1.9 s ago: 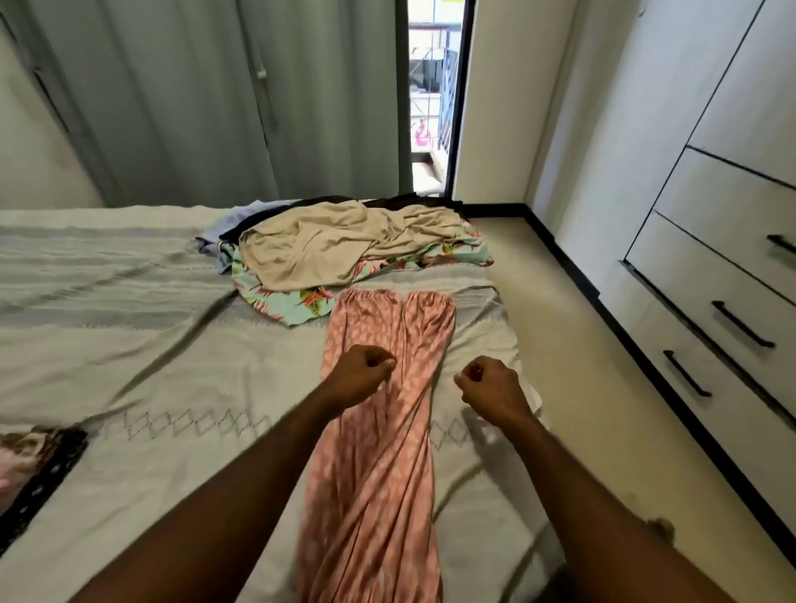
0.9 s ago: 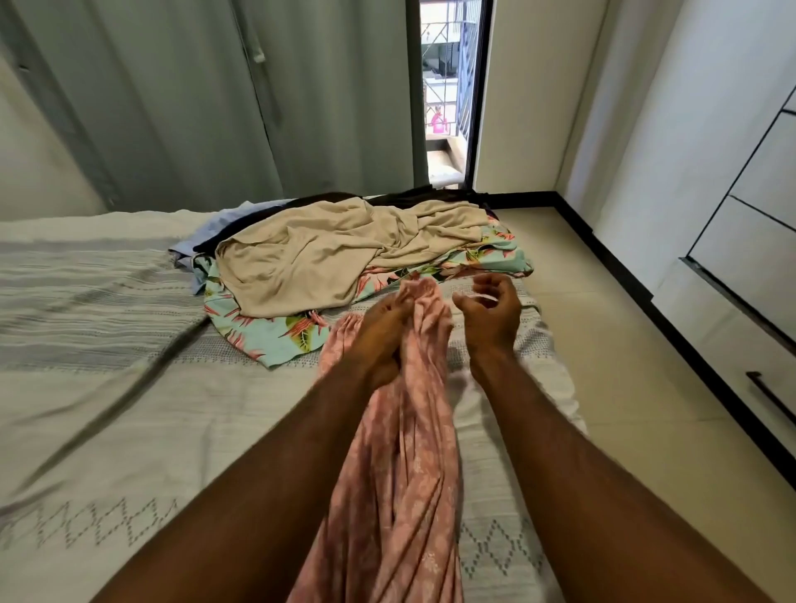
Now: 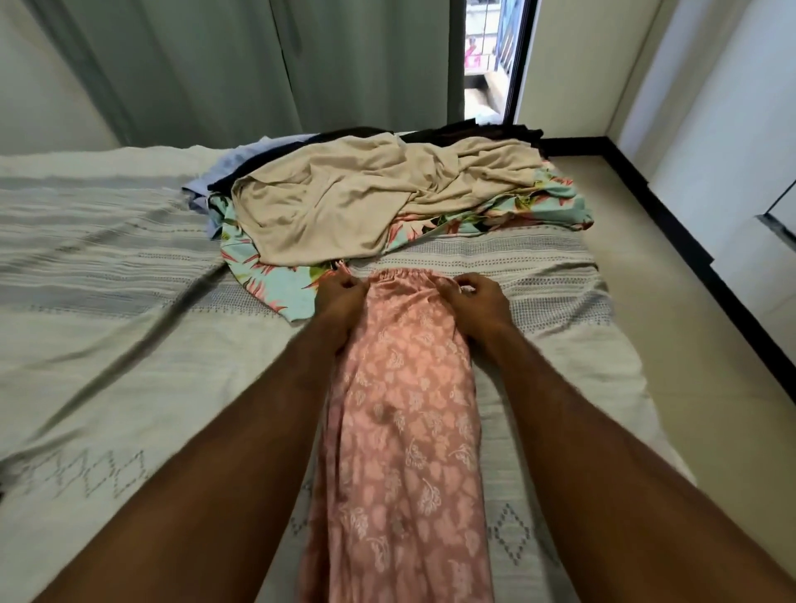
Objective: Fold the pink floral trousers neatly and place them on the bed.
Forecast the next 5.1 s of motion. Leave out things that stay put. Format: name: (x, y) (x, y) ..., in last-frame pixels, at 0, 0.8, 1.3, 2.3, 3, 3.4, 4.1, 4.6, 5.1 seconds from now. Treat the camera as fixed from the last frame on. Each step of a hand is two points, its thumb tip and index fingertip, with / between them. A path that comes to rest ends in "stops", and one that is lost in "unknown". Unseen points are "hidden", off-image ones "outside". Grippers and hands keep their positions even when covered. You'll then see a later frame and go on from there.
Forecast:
pink floral trousers: (404, 435) (394, 581) outside (380, 591) (395, 486) (398, 490) (397, 481) outside (393, 491)
left hand: (368, 278)/(363, 294) (306, 503)/(285, 534) outside outside (344, 537)/(348, 546) (343, 532)/(337, 562) outside/(330, 600) outside (336, 478)/(322, 527)
right hand: (440, 283)/(447, 286) (471, 572)/(488, 544) outside outside outside/(479, 538) outside/(445, 542) outside/(442, 577) outside (440, 552)/(487, 479)

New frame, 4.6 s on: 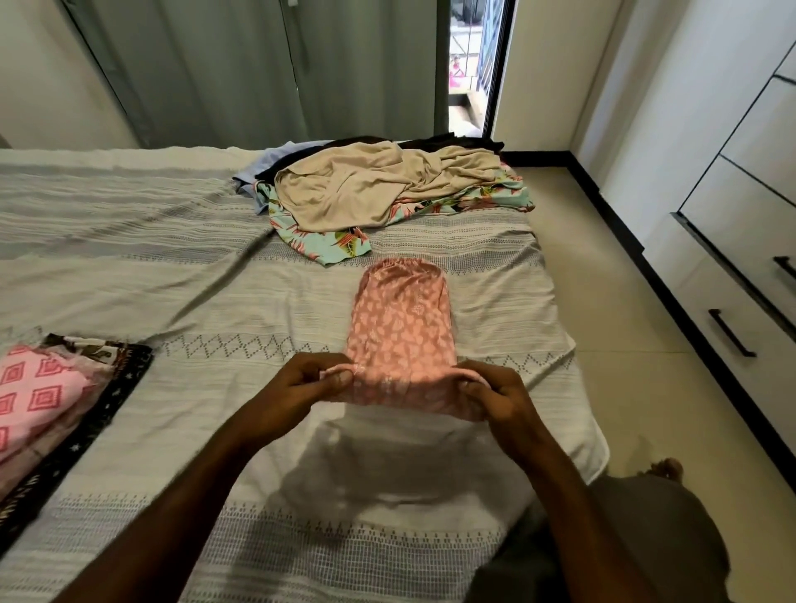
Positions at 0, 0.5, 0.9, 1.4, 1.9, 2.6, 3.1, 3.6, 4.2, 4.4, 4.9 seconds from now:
pink floral trousers: (402, 341) (402, 325) (407, 325) (403, 351) (400, 343) (397, 368) (395, 354) (379, 361) (61, 421) outside outside
left hand: (360, 371)/(370, 385) (371, 318)/(361, 351) (345, 327)/(348, 343) (356, 356)/(340, 361) (362, 403)/(370, 379) (361, 373)/(361, 379) (369, 303)/(352, 305) (370, 355)/(363, 343) (74, 416)/(67, 394) outside outside
right hand: (458, 380)/(439, 377) (426, 351)/(451, 320) (440, 354)/(440, 328) (430, 392)/(446, 350) (432, 402)/(433, 369) (438, 435)/(434, 399) (420, 351)/(447, 342) (404, 361)/(419, 348) (175, 393)/(175, 347) (48, 361)/(42, 308) (45, 370)/(47, 346)

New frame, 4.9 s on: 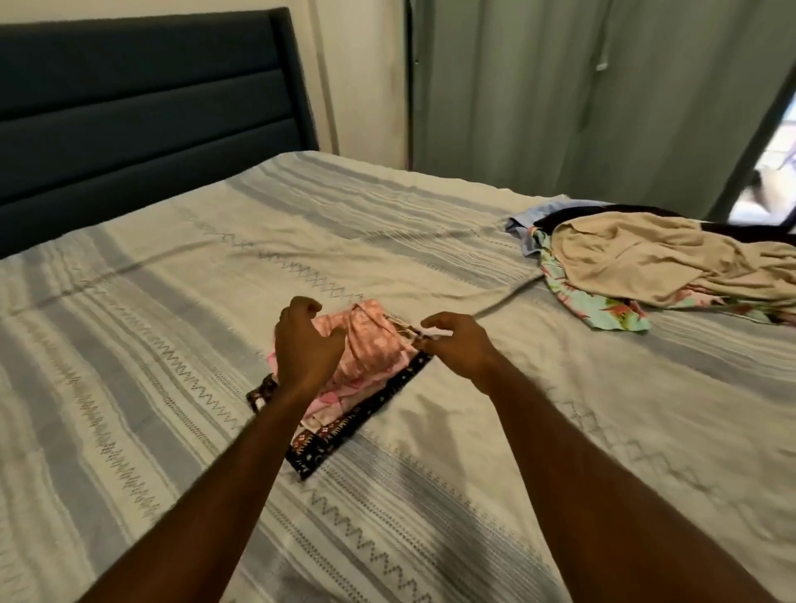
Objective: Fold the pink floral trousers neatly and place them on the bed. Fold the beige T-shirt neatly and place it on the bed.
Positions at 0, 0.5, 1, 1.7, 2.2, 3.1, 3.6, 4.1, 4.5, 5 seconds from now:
pink floral trousers: (361, 346) (433, 366) hidden hidden hidden hidden hidden hidden hidden hidden
beige T-shirt: (672, 257) (672, 257) (672, 257) (672, 257) (672, 257) (717, 308) (788, 281) (743, 313) (726, 330) (746, 347)
left hand: (345, 327)/(320, 309) outside outside outside (617, 290)/(604, 274) (730, 324)/(719, 324) outside (736, 324)/(730, 322) (736, 373)/(744, 340) outside
right hand: (420, 345)/(421, 326) outside outside outside (696, 293)/(688, 293) (792, 347)/(785, 341) outside outside outside outside

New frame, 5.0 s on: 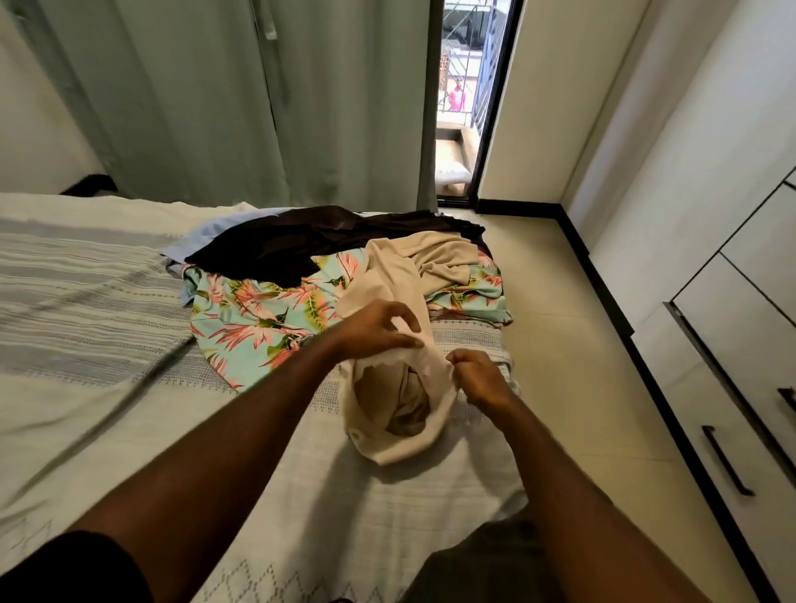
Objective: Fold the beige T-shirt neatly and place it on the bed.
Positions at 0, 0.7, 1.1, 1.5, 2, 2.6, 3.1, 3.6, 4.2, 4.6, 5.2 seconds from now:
beige T-shirt: (398, 354) (407, 331) (405, 353) (407, 300) (403, 222) (436, 192) (474, 190) (419, 221) (441, 170) (347, 135) (350, 467)
left hand: (421, 339)/(416, 336) (429, 269)/(429, 293) (414, 269)/(417, 279) (416, 242)/(426, 255) outside outside outside outside unknown
right hand: (458, 374)/(438, 371) (428, 308)/(439, 281) (441, 300)/(427, 264) (473, 156)/(487, 178) outside/(618, 66) outside outside outside unknown

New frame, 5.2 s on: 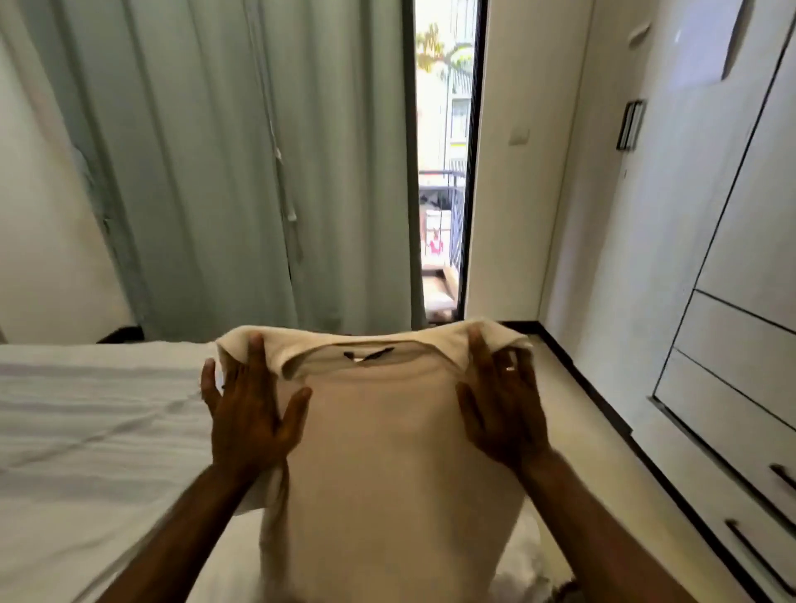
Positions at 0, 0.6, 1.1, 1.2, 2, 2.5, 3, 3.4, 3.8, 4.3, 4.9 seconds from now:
beige T-shirt: (386, 522) (392, 466) (389, 483) (384, 485) (394, 481) (398, 468) (391, 462) (382, 461) (389, 452) (377, 488) (380, 506)
left hand: (305, 389)/(252, 330) (339, 376)/(316, 345) (310, 417)/(291, 413) (292, 425)/(284, 430) (335, 385)/(333, 382) (330, 375)/(330, 372) (345, 377)/(340, 367) (354, 507)/(348, 514) outside outside outside
right hand: (462, 382)/(478, 325) (430, 382)/(430, 354) (480, 423)/(497, 423) (483, 434)/(497, 436) (456, 374)/(464, 378) (446, 371)/(450, 369) (431, 374)/(434, 362) (407, 485)/(426, 500) (437, 549)/(427, 519) outside/(495, 602) outside

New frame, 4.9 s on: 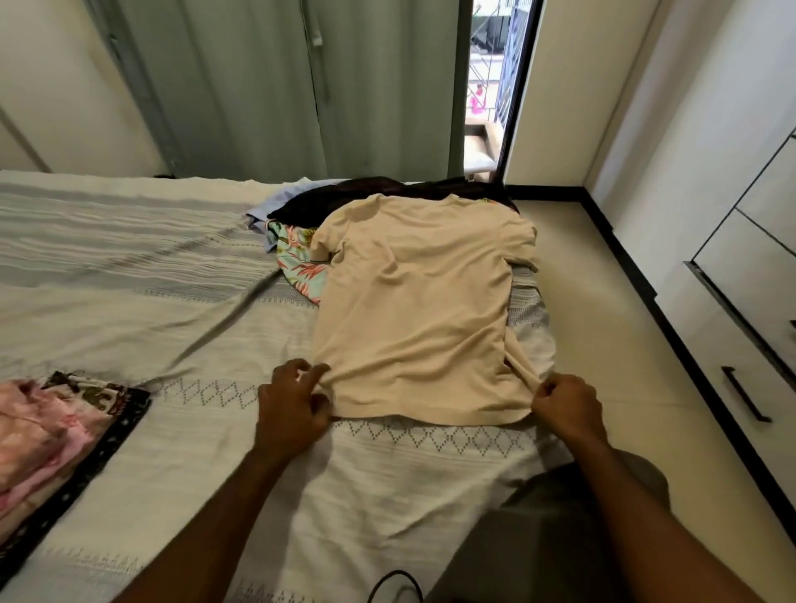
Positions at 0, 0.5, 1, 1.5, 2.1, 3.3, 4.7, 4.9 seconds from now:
beige T-shirt: (420, 305) (415, 300) (417, 298) (420, 304) (418, 306) (412, 325) (424, 295) (423, 293)
left hand: (324, 406)/(324, 373) (302, 393)/(307, 388) (328, 374)/(296, 366) (272, 409)/(261, 380) (219, 400)/(250, 374) (291, 345)/(284, 343) (325, 216)/(326, 227) (328, 213)/(323, 220)
right hand: (537, 400)/(538, 396) (504, 400)/(493, 391) (509, 385)/(517, 387) (546, 394)/(541, 377) (579, 401)/(574, 386) (508, 354)/(527, 346) (359, 300)/(364, 274) (359, 299)/(364, 275)

